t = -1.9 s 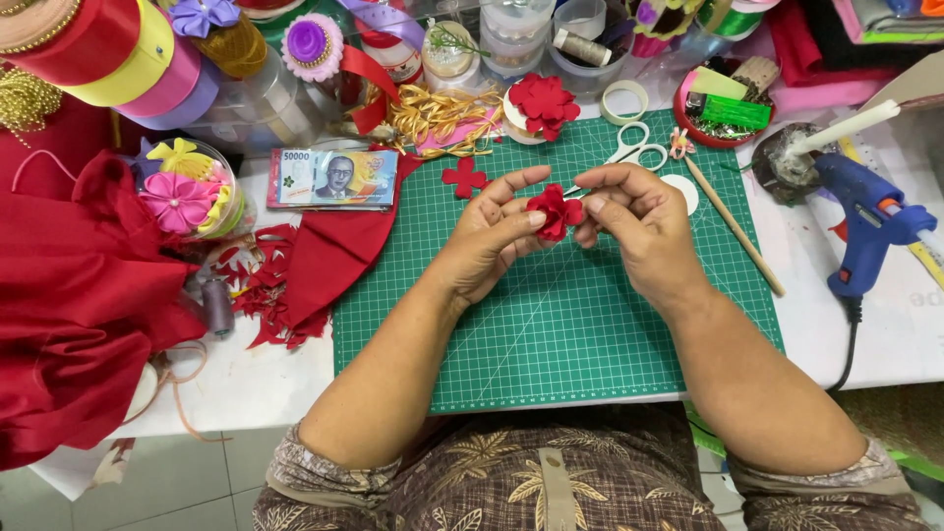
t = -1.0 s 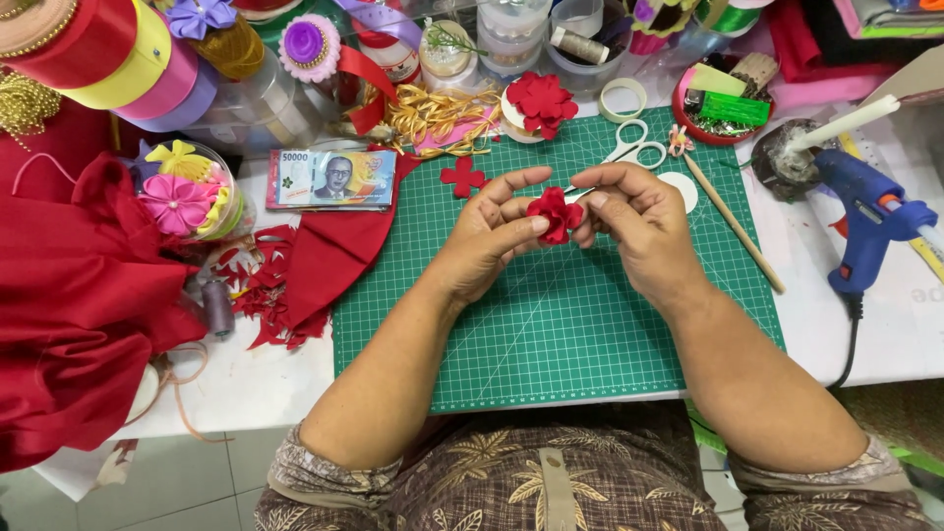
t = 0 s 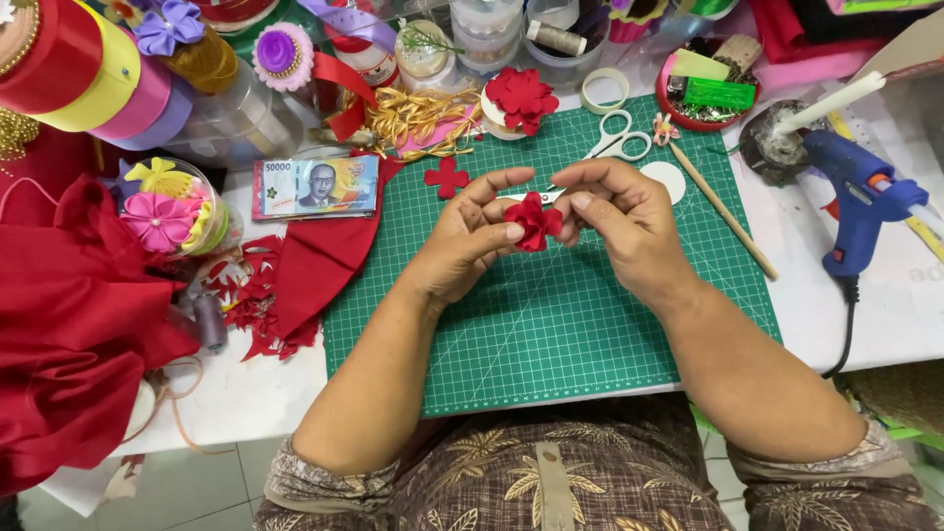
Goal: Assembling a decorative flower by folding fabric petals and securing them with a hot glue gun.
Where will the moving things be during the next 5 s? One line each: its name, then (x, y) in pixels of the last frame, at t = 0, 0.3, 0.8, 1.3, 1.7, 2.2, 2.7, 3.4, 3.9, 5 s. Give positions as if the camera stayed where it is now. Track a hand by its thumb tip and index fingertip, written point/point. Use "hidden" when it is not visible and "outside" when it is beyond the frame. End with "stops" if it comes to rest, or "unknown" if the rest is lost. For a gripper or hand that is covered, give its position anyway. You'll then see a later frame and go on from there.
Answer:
red fabric flower: (533, 221) (534, 229) (513, 225) (520, 238) (527, 241) (532, 243) (527, 235) stops
blue hot glue gun: (860, 187) (860, 187) (860, 187) (858, 187) (918, 201) (675, 341) (645, 319) (642, 310) stops
left hand: (521, 232)/(527, 175) (522, 243)/(532, 178) (494, 232)/(518, 164) (501, 247)/(525, 174) (513, 253)/(531, 176) (519, 253)/(532, 176) (514, 245)/(526, 171) stops
right hand: (576, 196)/(556, 179) (580, 195)/(562, 178) (863, 285)/(888, 298) (822, 213)/(835, 205) (890, 235)/(863, 229) (649, 367)/(649, 333) (620, 344)/(625, 328) (619, 331)/(624, 314) stops

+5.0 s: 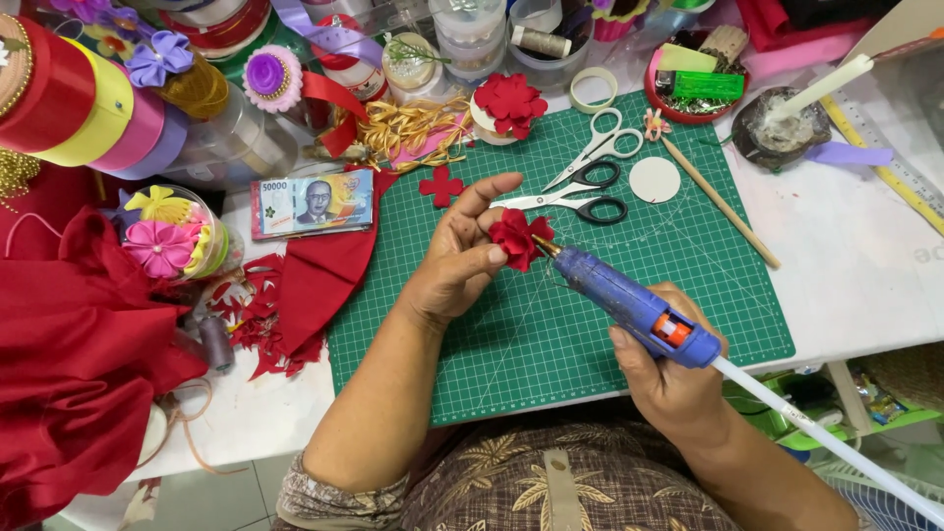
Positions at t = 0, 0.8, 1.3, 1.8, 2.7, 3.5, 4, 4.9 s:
red fabric flower: (521, 239) (519, 237) (520, 236) (517, 235) (516, 227) (499, 219) (498, 227) (503, 225)
blue hot glue gun: (636, 308) (633, 307) (630, 305) (629, 306) (631, 308) (848, 160) stops
left hand: (509, 252)/(516, 179) (507, 252)/(517, 179) (508, 249)/(517, 179) (505, 247)/(515, 178) (501, 240)/(511, 175) (485, 227)/(498, 169) (486, 235)/(493, 212) (494, 241)/(506, 179)
right hand: (615, 329)/(622, 314) (614, 330)/(621, 315) (611, 329)/(621, 316) (611, 331)/(621, 316) (611, 333)/(619, 312) (828, 179)/(842, 181) (825, 175)/(842, 163) (823, 176)/(853, 164)

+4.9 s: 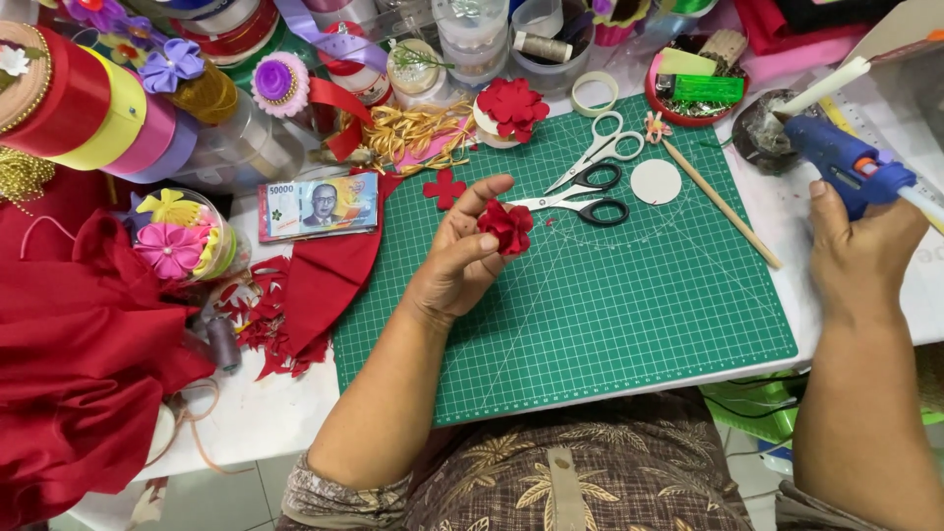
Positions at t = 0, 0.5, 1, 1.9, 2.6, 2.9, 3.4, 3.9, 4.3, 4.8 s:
red fabric flower: (506, 227) (513, 230) (507, 227) (511, 224) (524, 222) (532, 223) stops
blue hot glue gun: (845, 164) (847, 164) (816, 212) (659, 286) (669, 245) (630, 236) (628, 229) (617, 237) (624, 235) (625, 237)
left hand: (497, 243)/(508, 182) (504, 246)/(515, 190) (497, 240)/(516, 200) (500, 237)/(511, 200) (513, 237)/(524, 185) (525, 236)/(532, 187) (525, 234)/(531, 186) (527, 238)/(530, 190) (534, 241)/(537, 195) (535, 239)/(534, 185)
right hand: (823, 177)/(852, 166) (826, 176)/(848, 170) (784, 228)/(770, 223) (630, 308)/(616, 315) (649, 276)/(613, 256) (611, 264)/(584, 249) (611, 258)/(579, 242) (601, 264)/(557, 245) (612, 264)/(571, 239) (612, 261)/(562, 272)

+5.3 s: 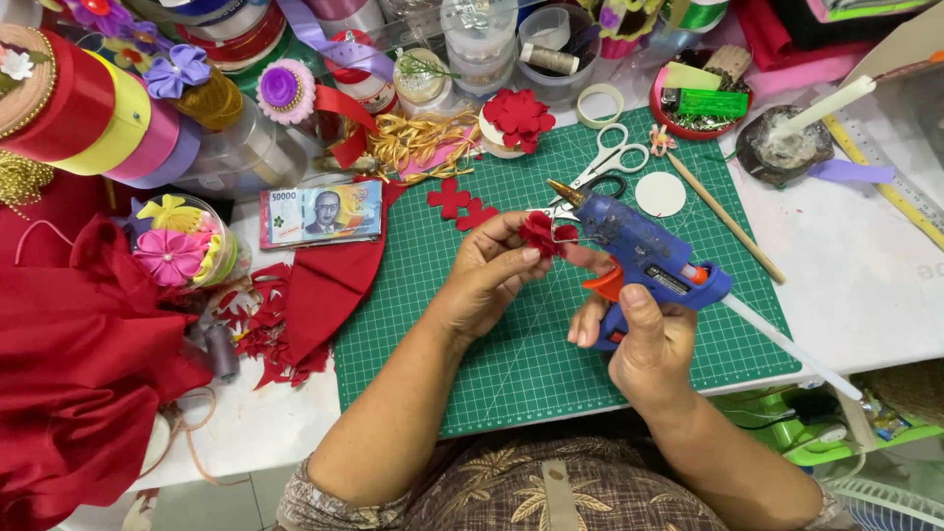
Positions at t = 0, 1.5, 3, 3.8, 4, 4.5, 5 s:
red fabric flower: (546, 235) (527, 233) (524, 235) (525, 235) (526, 234) (524, 231) (518, 238)
blue hot glue gun: (647, 257) (644, 303) (640, 306) (640, 306) (639, 304) (640, 306) (676, 287)
left hand: (538, 252)/(544, 220) (518, 254)/(523, 206) (515, 257)/(521, 205) (515, 257)/(523, 206) (515, 256)/(523, 207) (511, 253)/(519, 204) (506, 251)/(512, 219)
right hand: (632, 281)/(584, 280) (623, 330)/(619, 305) (617, 335)/(621, 312) (617, 335)/(624, 304) (616, 335)/(623, 306) (619, 337)/(625, 310) (664, 320)/(627, 316)

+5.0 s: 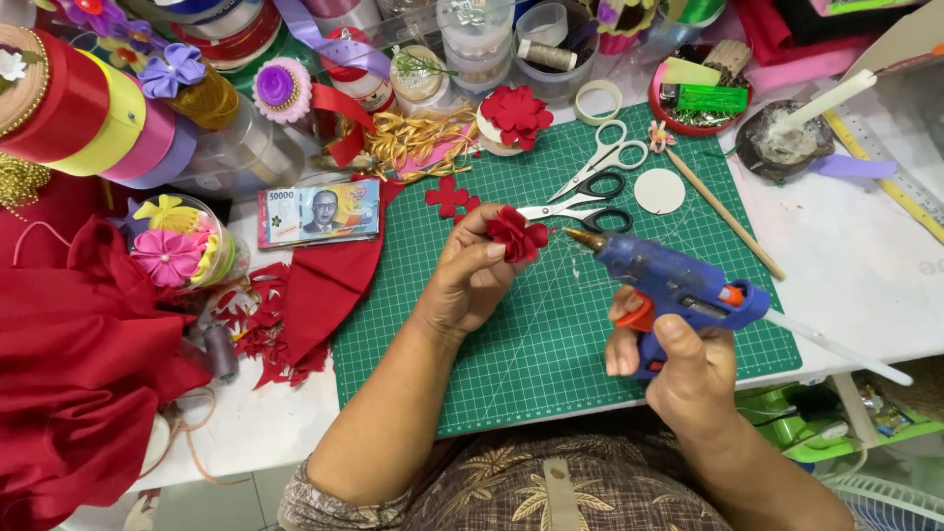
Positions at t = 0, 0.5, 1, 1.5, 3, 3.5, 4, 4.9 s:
red fabric flower: (516, 235) (507, 237) (515, 235) (521, 232) (553, 248) (530, 223) (521, 215) (521, 219)
blue hot glue gun: (676, 283) (673, 263) (800, 245) (773, 243) (663, 245) (679, 265) (633, 289) (626, 287)
left hand: (504, 248)/(510, 216) (504, 249)/(515, 211) (514, 249)/(518, 221) (517, 243)/(521, 218) (550, 253)/(554, 225) (519, 227)/(528, 198) (509, 221)/(515, 191) (515, 225)/(519, 194)
right hand: (664, 317)/(626, 313) (666, 292)/(629, 290) (793, 286)/(739, 271) (761, 280)/(713, 272) (657, 266)/(617, 269) (657, 291)/(631, 285) (614, 308)/(608, 311) (607, 308)/(606, 315)

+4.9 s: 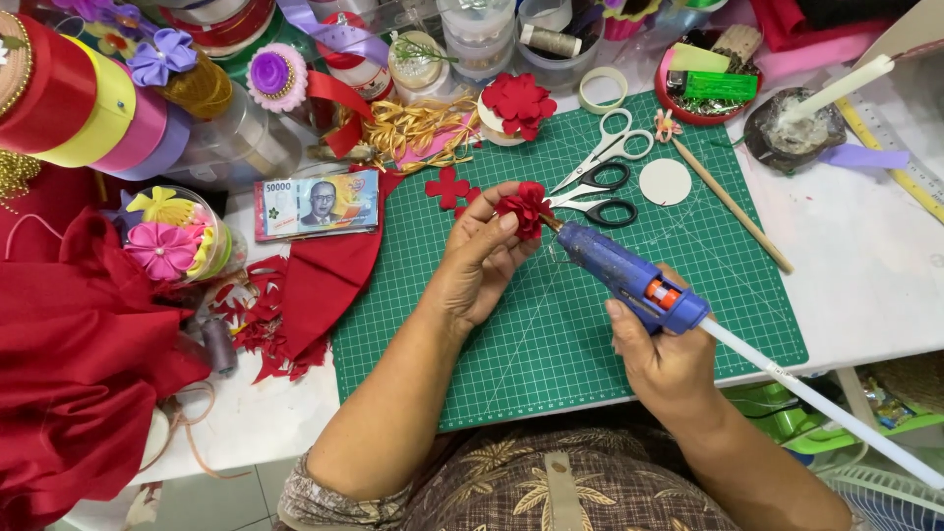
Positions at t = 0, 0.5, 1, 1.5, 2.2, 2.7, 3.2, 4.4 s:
red fabric flower: (524, 209) (523, 211) (523, 212) (521, 212) (522, 217) (521, 219) (528, 223) (569, 252)
blue hot glue gun: (631, 279) (630, 278) (630, 279) (630, 282) (669, 270) (670, 268) (678, 265) (659, 222)
left hand: (517, 216)/(521, 184) (516, 216)/(522, 184) (516, 216)/(522, 184) (514, 215)/(523, 182) (513, 220)/(519, 201) (516, 218)/(519, 192) (524, 223)/(525, 191) (559, 253)/(567, 219)
right hand: (611, 300)/(610, 308) (612, 297)/(614, 300) (610, 301)/(614, 309) (611, 306)/(613, 311) (642, 292)/(622, 296) (645, 289)/(626, 293) (654, 287)/(631, 291) (594, 261)/(617, 233)

